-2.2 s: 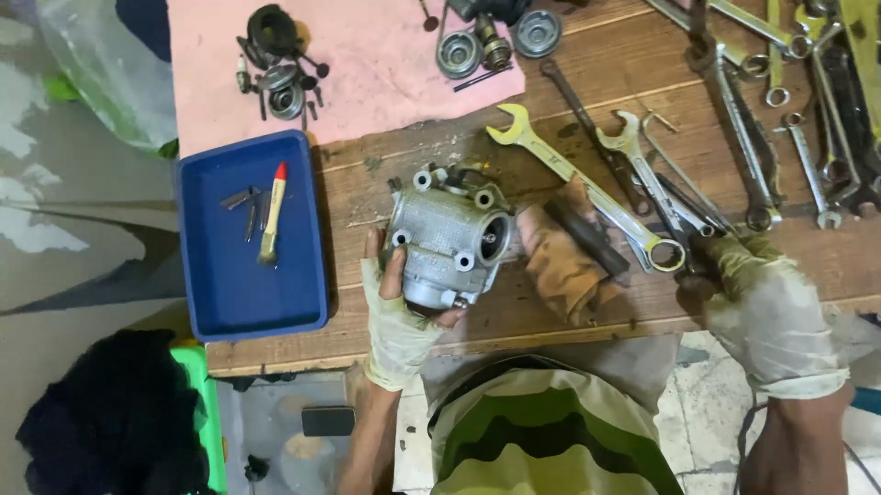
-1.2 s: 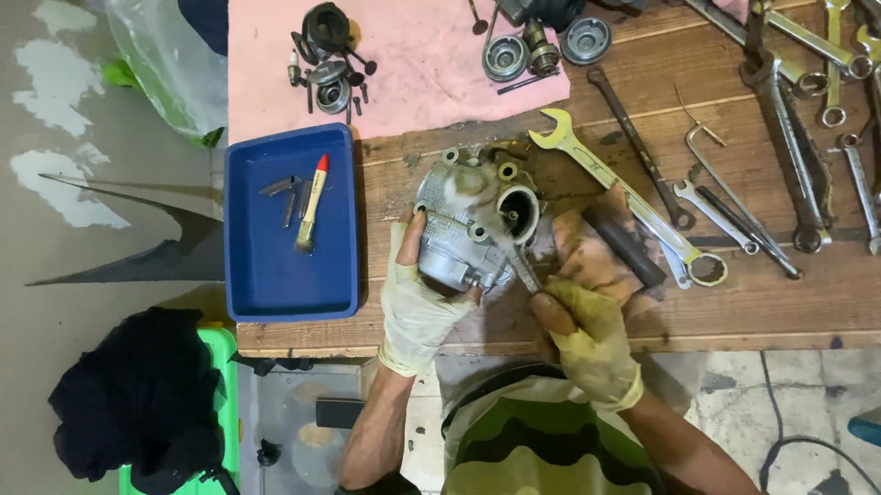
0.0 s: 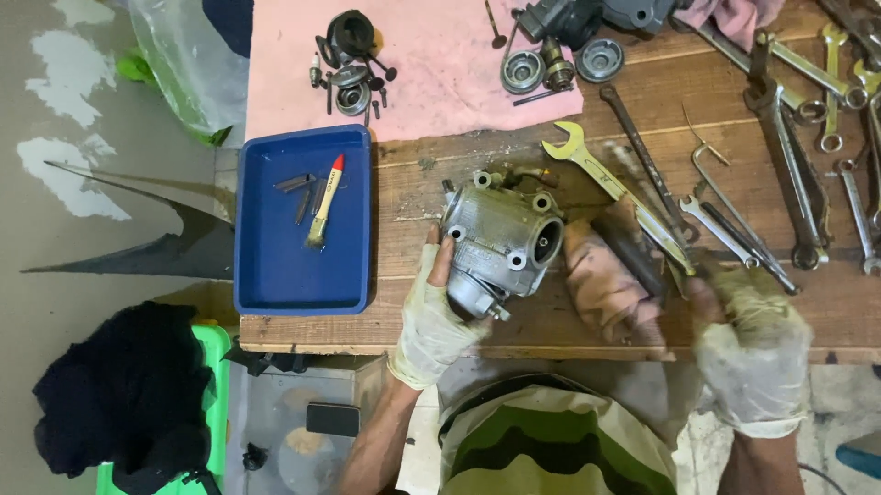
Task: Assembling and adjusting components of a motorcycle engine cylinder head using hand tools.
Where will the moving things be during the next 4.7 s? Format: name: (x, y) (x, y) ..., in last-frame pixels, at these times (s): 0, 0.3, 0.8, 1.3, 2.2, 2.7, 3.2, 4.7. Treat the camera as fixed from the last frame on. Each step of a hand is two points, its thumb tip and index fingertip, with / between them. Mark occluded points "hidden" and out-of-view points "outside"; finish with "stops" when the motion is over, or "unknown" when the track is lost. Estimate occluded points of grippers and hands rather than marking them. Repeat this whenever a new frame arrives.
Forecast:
silver cylinder head: (501, 241) (496, 233) (496, 233) (496, 233) (496, 233) (496, 233) (496, 233) (522, 209)
round metal cam cover: (475, 293) (401, 308) (245, 95) (288, 92) (294, 91) stops
large silver combination wrench: (670, 250) (726, 226) (715, 222) (710, 224) (715, 224) (731, 239) stops
left hand: (486, 307)/(446, 240) (440, 327)/(385, 271) (206, 79)/(251, 79) (268, 58)/(280, 77) (291, 83)/(288, 88) (281, 103)/(269, 84) (425, 257)/(401, 191) (480, 224)/(462, 193)
right hand: (696, 284)/(715, 309) (753, 330)/(799, 303) (732, 263)/(755, 237) (726, 265)/(759, 245) (734, 285)/(753, 268) (641, 285)/(641, 265) (564, 268)/(572, 227) (553, 192)/(567, 142)

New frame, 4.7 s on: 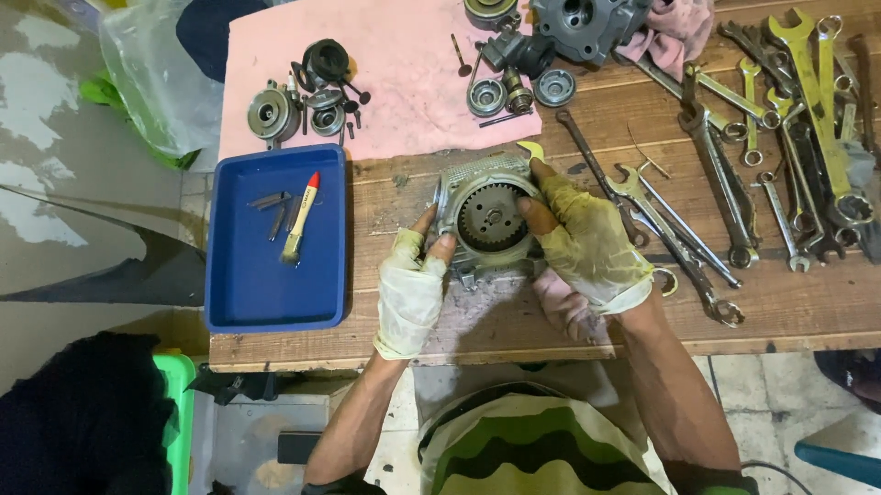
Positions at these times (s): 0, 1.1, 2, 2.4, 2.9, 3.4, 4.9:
silver cylinder head: (490, 220) (499, 211) (493, 199) (495, 205) stops
chrome combination wrench: (719, 188) (719, 188) (719, 188) (719, 188) (695, 184) stops
long rusty ring wrench: (719, 151) hidden hidden hidden (720, 145) (717, 156) (741, 164)
left hand: (452, 234)/(434, 206) (484, 193)/(485, 148) (485, 172)/(483, 135) (486, 181)/(485, 142) (480, 186)/(482, 145) (488, 183)/(487, 143) (488, 186)/(485, 144)
right hand: (517, 203)/(528, 158) (682, 204)/(684, 186) (722, 226)/(715, 213) (709, 219)/(702, 209) (723, 211)/(724, 205) (734, 206)/(737, 191) (622, 252)/(629, 226)

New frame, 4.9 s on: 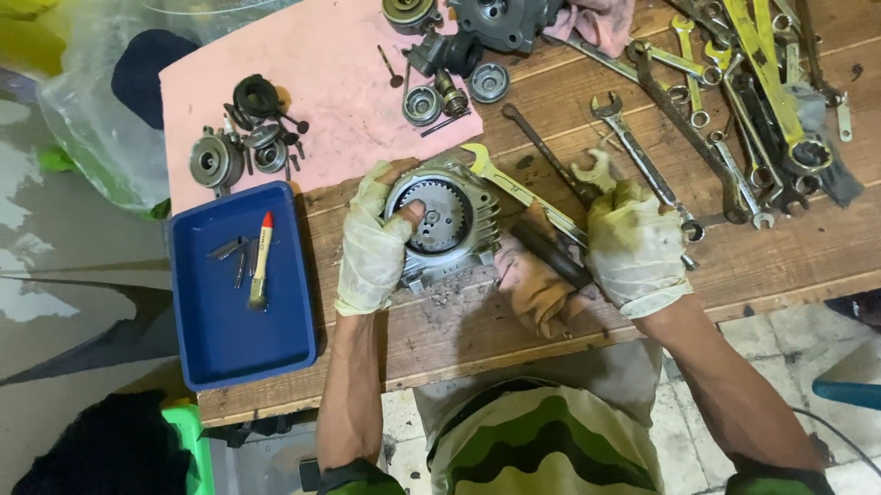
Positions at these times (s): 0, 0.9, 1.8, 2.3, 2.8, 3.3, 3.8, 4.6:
silver cylinder head: (440, 223) (441, 219) (441, 226) (441, 224) (437, 213) (432, 243) stops
dark offset ring wrench: (553, 162) (563, 194) (473, 287) (484, 280) (480, 275) (441, 333) (479, 316) (505, 297)
sprocket centre bolt: (432, 216) (432, 216) (432, 216) (432, 216) (432, 216) (428, 234) (431, 238) (434, 241)
left hand: (424, 204)/(414, 162) (410, 215)/(411, 165) (409, 225)/(413, 167) (412, 220)/(416, 166) (407, 203)/(416, 155) (409, 220)/(434, 185) (411, 224)/(433, 200) (417, 210)/(421, 169)
right hand: (583, 239)/(586, 212) (601, 258)/(581, 254) (504, 344)/(497, 328) (528, 329)/(516, 295) (532, 343)/(518, 281) (477, 407)/(464, 316) (546, 361)/(539, 366) (571, 354)/(536, 313)

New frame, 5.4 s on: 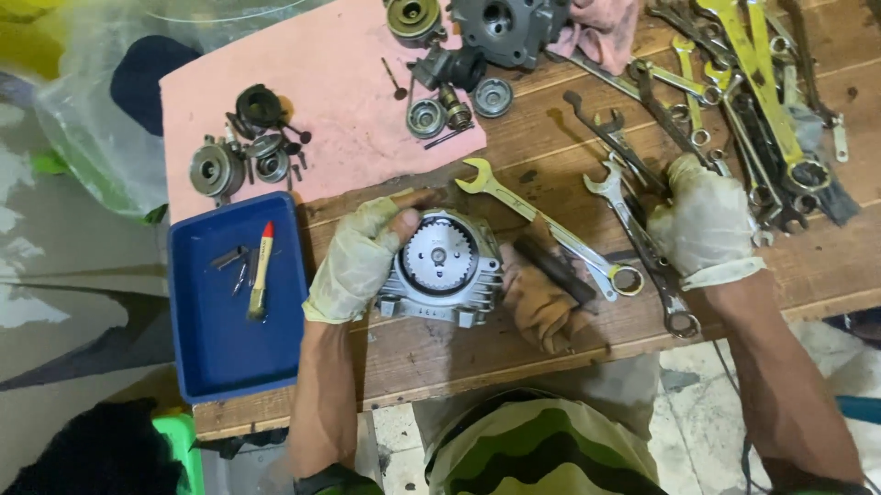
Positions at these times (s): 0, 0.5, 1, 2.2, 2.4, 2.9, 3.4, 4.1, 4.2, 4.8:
dark offset ring wrench: (626, 151) (599, 172) (625, 144) (446, 217) (443, 219) (441, 227) (518, 193) (437, 179) (428, 192) (424, 197)
L-shaped metal rod: hidden hidden hidden (380, 188) (380, 192) (376, 239) (377, 248) (335, 243) (343, 239) (370, 219)
left hand: (417, 215)/(429, 194) (412, 216)/(428, 197) (410, 224)/(422, 197) (419, 254)/(413, 234) (414, 247)/(409, 226) (419, 260)/(418, 229) (428, 269)/(422, 216) (394, 237)/(403, 203) (397, 238)/(405, 203) (440, 244)/(434, 220)
right hand: (668, 215)/(670, 187) (650, 216)/(654, 209) (649, 202)/(660, 194) (399, 237)/(405, 215) (395, 246)/(405, 217) (438, 240)/(439, 215) (495, 233)/(503, 214) (458, 241)/(468, 177) (459, 257)/(462, 179) (467, 265)/(465, 198)

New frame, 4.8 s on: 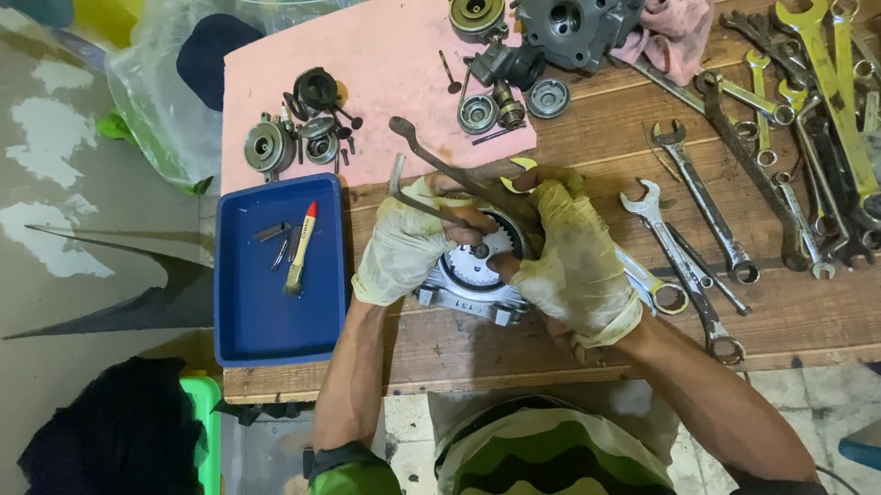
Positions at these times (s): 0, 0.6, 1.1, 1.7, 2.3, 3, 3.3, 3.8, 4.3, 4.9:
dark offset ring wrench: (475, 188) (579, 201) (549, 317) (529, 337) (533, 332) (545, 325) (561, 291) (650, 220) (604, 219) (613, 224)
L-shaped metal rod: (420, 205) (449, 207) (436, 221) (431, 227) (440, 219) (444, 219) (458, 210) (456, 209) (456, 206) (435, 216)
left hand: (486, 237)/(483, 212) (476, 243)/(481, 239) (471, 248)/(477, 238) (458, 244)/(465, 237) (472, 247)/(477, 228) (476, 246)/(484, 223) (475, 243)/(482, 211) (473, 242)/(482, 228) (477, 246)/(482, 224) (484, 243)/(476, 224)
right hand: (510, 261)/(517, 194) (592, 261)/(585, 263) (591, 349)/(550, 333) (556, 373)/(555, 404) (558, 368)/(556, 399) (570, 351)/(542, 327) (615, 337)/(586, 326) (714, 245)/(668, 237) (611, 256)/(606, 229) (480, 273)/(478, 234)

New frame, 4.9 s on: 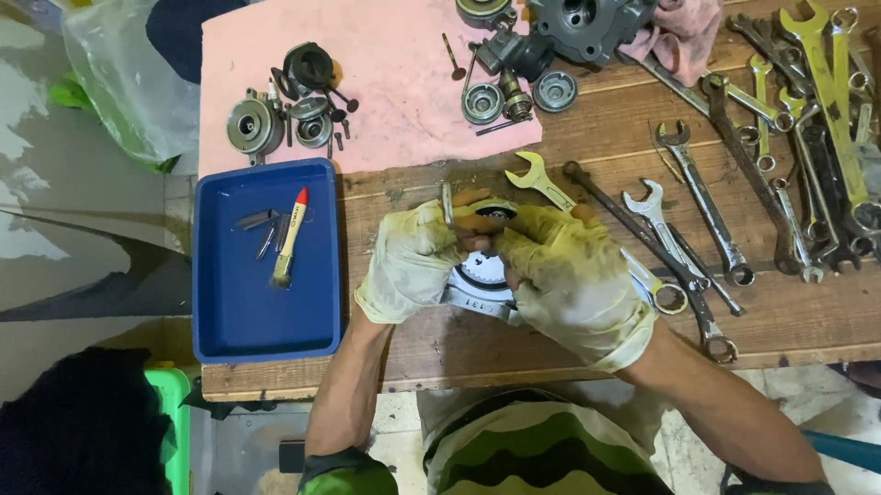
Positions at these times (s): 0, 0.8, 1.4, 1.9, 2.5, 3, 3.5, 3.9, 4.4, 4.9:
left hand: (499, 243)/(493, 223) (502, 245)/(494, 227) (498, 245)/(490, 213) (494, 244)/(489, 213) (495, 244)/(488, 216) (495, 245)/(488, 207) (494, 247)/(483, 228) (498, 245)/(487, 239) (495, 246)/(482, 242) (498, 246)/(487, 226)

